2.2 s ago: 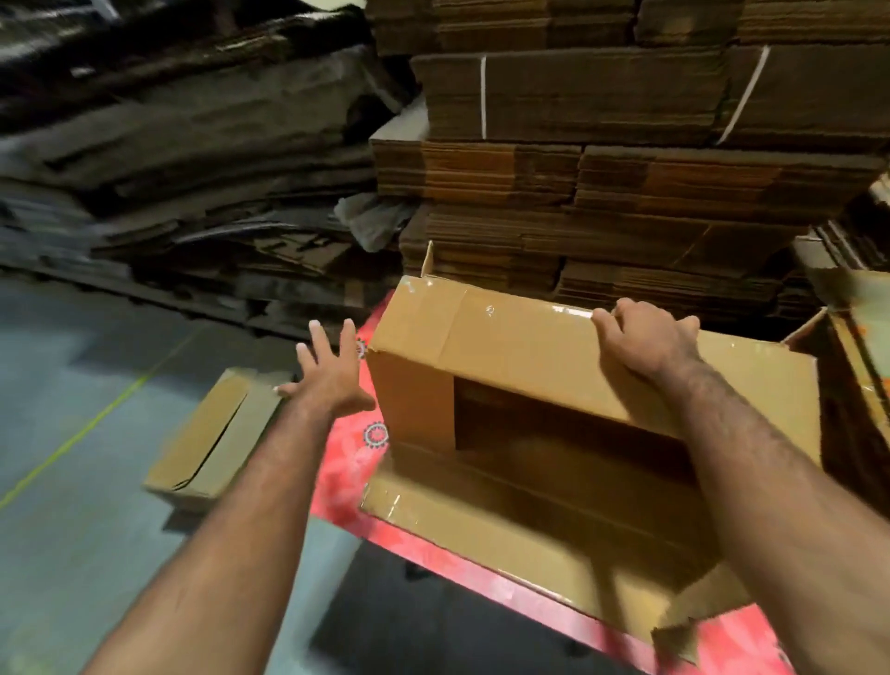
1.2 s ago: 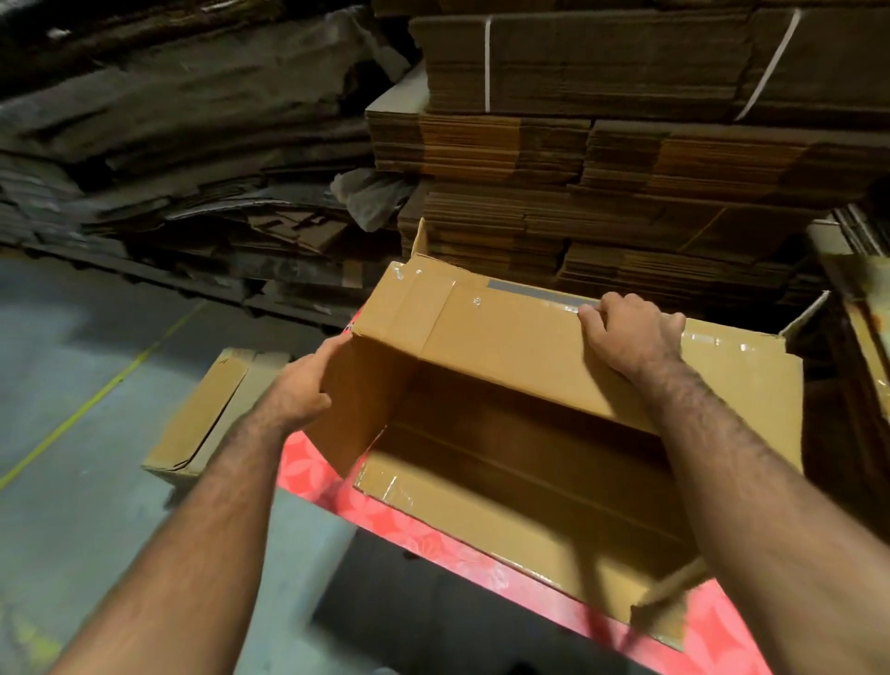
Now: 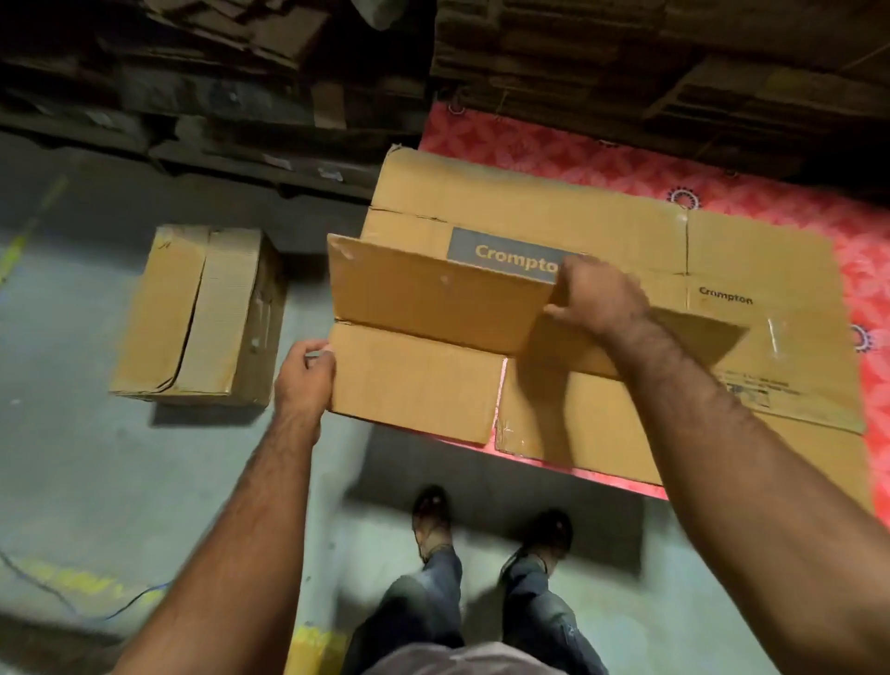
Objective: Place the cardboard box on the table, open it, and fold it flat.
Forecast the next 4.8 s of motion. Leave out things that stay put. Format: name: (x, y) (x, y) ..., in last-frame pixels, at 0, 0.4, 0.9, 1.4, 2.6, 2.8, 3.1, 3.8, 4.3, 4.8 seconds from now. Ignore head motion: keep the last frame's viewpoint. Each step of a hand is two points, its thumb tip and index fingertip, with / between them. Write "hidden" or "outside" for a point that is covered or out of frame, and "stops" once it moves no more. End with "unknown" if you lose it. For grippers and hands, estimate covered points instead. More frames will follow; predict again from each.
Crompton cardboard box: (591, 320) (602, 334) (583, 331) (608, 326) outside outside hidden outside outside outside
left hand: (325, 352)/(325, 344) (298, 397)/(326, 402) (419, 415)/(416, 412) (443, 395)/(427, 396) outside outside unknown
right hand: (543, 307)/(562, 281) (495, 459)/(515, 402) (704, 456)/(746, 477) (739, 467)/(723, 463) outside unknown

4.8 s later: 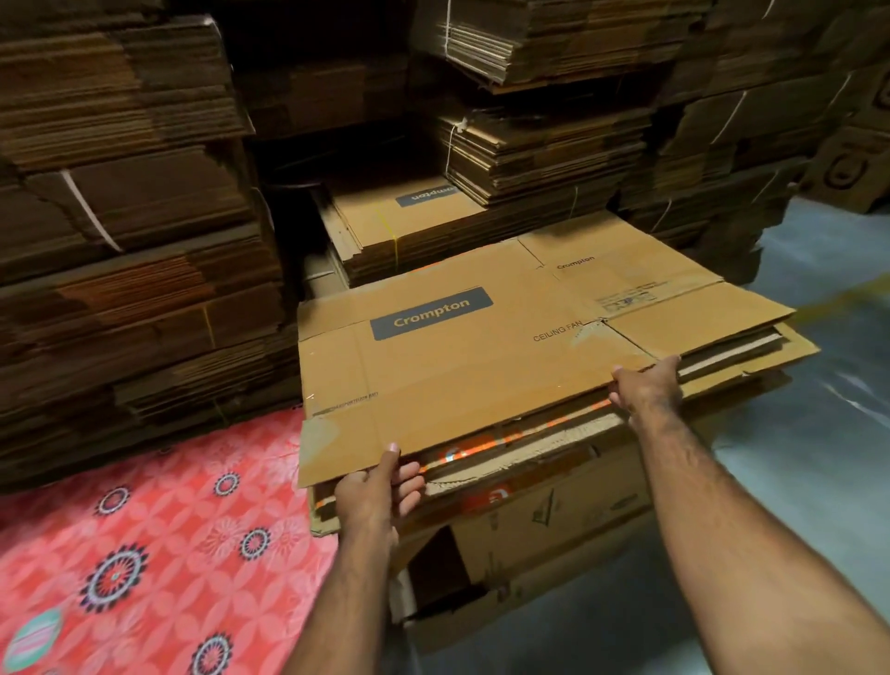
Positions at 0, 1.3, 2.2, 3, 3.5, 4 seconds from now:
left hand: (395, 449)/(404, 468) outside outside outside outside outside
right hand: (619, 372)/(679, 353) outside outside outside outside outside

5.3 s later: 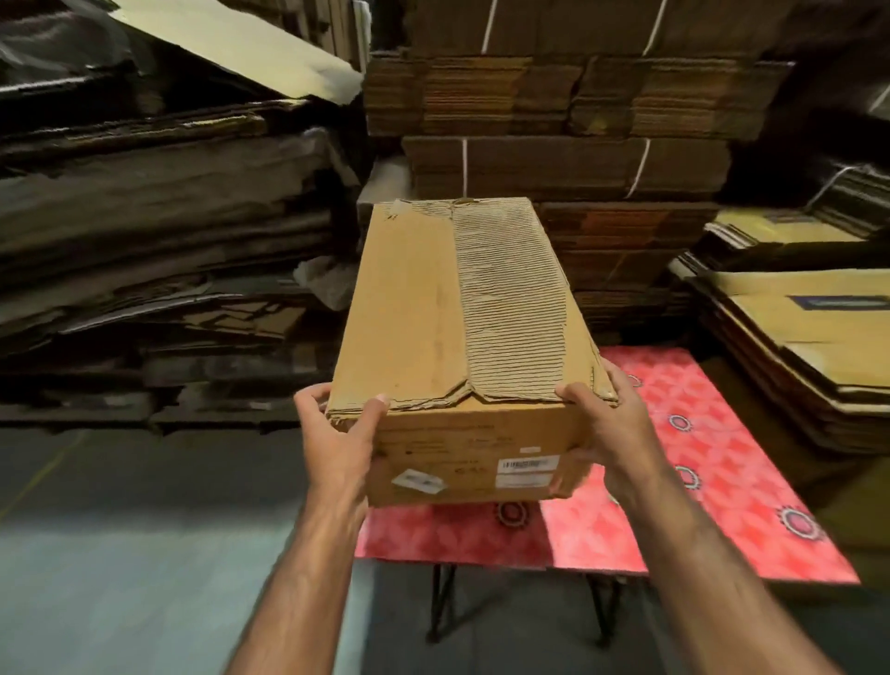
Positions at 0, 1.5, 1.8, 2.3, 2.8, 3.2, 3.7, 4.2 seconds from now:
worn boAt cardboard box: (466, 355) (634, 387) (670, 387) (651, 408) (658, 404) (674, 380) (645, 400) (650, 387)
left hand: (384, 395)/(341, 387) (567, 439)/(535, 430) (582, 513)/(566, 464) (593, 505)/(576, 458) (624, 484)/(588, 457) (605, 441)/(594, 445) (597, 504)/(614, 498) (477, 490)/(490, 494)
right hand: (564, 392)/(582, 359) (753, 411)/(758, 389) (631, 448)/(646, 393) (749, 449)/(820, 416) (740, 498)/(741, 470) (748, 399)/(751, 330) (677, 437)/(646, 387) (665, 469)/(634, 419)

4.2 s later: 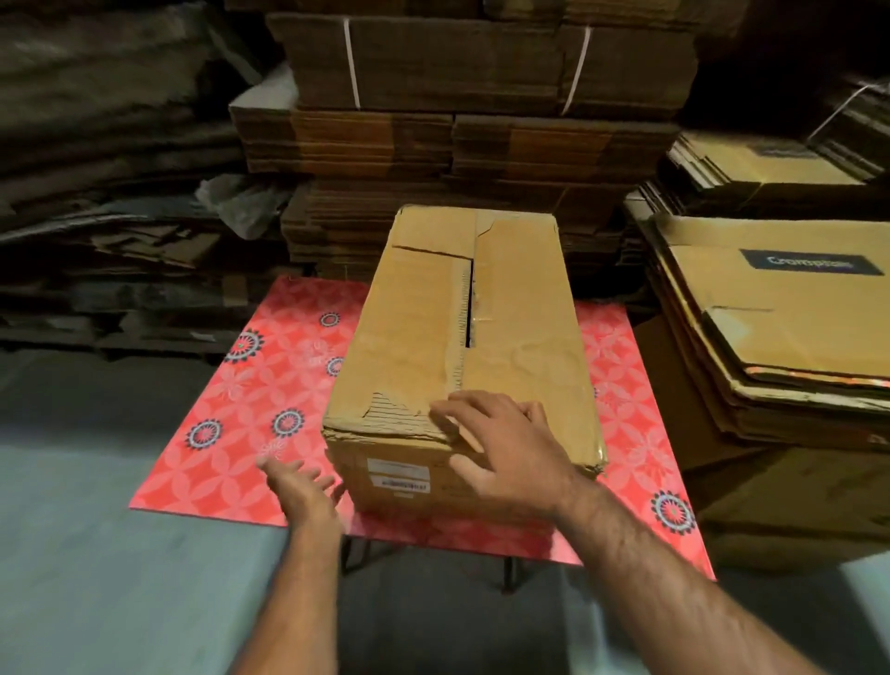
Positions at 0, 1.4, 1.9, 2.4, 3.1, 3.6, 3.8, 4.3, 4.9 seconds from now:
worn boAt cardboard box: (466, 355) (421, 316) (408, 332) (427, 338) (484, 356) (488, 346) (491, 343) (443, 340) (376, 363)
left hand: (270, 457)/(310, 458) (475, 250)/(441, 229) (420, 278)/(406, 246) (350, 334)/(303, 308) (366, 324)/(312, 321) (343, 291)/(340, 288) (305, 276)/(293, 255) (176, 255)/(160, 242) (247, 310)/(251, 305)
right hand: (452, 456)/(433, 394) (388, 380)/(441, 408) (419, 340)/(449, 360) (408, 341)/(443, 311) (414, 301)/(427, 291) (423, 276)/(430, 281) (425, 267)/(432, 278) (414, 307)/(427, 290) (395, 299)/(424, 308)

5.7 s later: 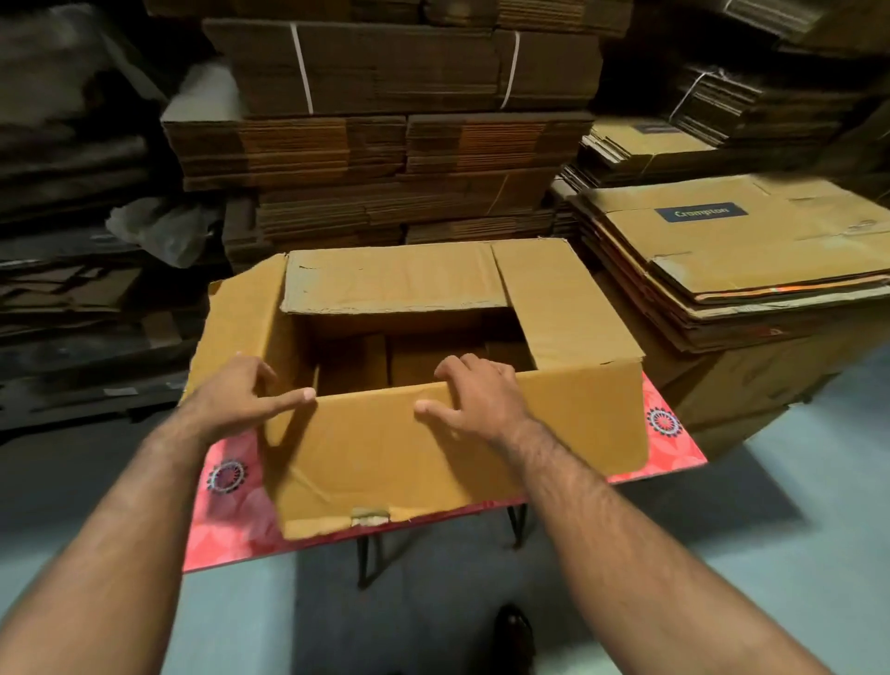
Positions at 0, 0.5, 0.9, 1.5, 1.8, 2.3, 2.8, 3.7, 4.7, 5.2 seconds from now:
worn boAt cardboard box: (431, 376) (433, 367) (454, 352) (477, 357) (482, 348) (459, 344) (474, 333) (476, 379) (480, 342) (487, 337)
left hand: (321, 389)/(270, 401) (465, 337)/(437, 332) (466, 341)/(428, 328) (454, 341)/(420, 312) (453, 337)/(417, 309) (455, 333)/(418, 309) (447, 330)/(429, 310) (430, 517)/(415, 425) (312, 392)/(273, 394) (345, 387)/(282, 372)
right hand: (416, 400)/(439, 376) (539, 318)/(583, 270) (590, 332)/(637, 312) (478, 355)/(473, 310) (484, 295)/(486, 241) (449, 275)/(454, 228) (471, 283)/(480, 236) (546, 492)/(548, 401) (610, 364)/(655, 327) (597, 361)/(640, 326)

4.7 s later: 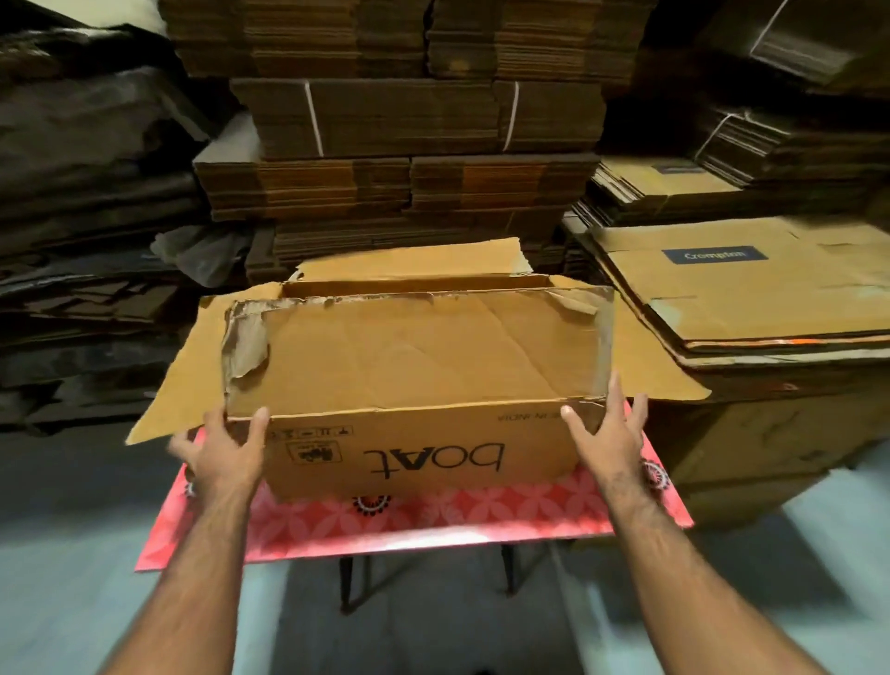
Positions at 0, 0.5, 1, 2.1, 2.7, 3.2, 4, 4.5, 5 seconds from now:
worn boAt cardboard box: (424, 376) (434, 373) (443, 363) (420, 370) (412, 384) (409, 382) (403, 391) (427, 374) (406, 392)
left hand: (263, 412)/(232, 410) (292, 410)/(239, 391) (299, 294)/(259, 257) (323, 294)/(306, 284) (365, 448)/(364, 347) (357, 443)/(375, 355) (350, 300)/(321, 218) (386, 321)/(372, 290) (376, 330)/(362, 294)
right hand: (565, 409)/(617, 373) (554, 404)/(605, 371) (548, 275)/(595, 234) (493, 288)/(518, 262) (439, 399)/(443, 322) (441, 439)/(443, 333) (464, 265)/(493, 221) (454, 311)/(478, 286) (561, 392)/(563, 342)

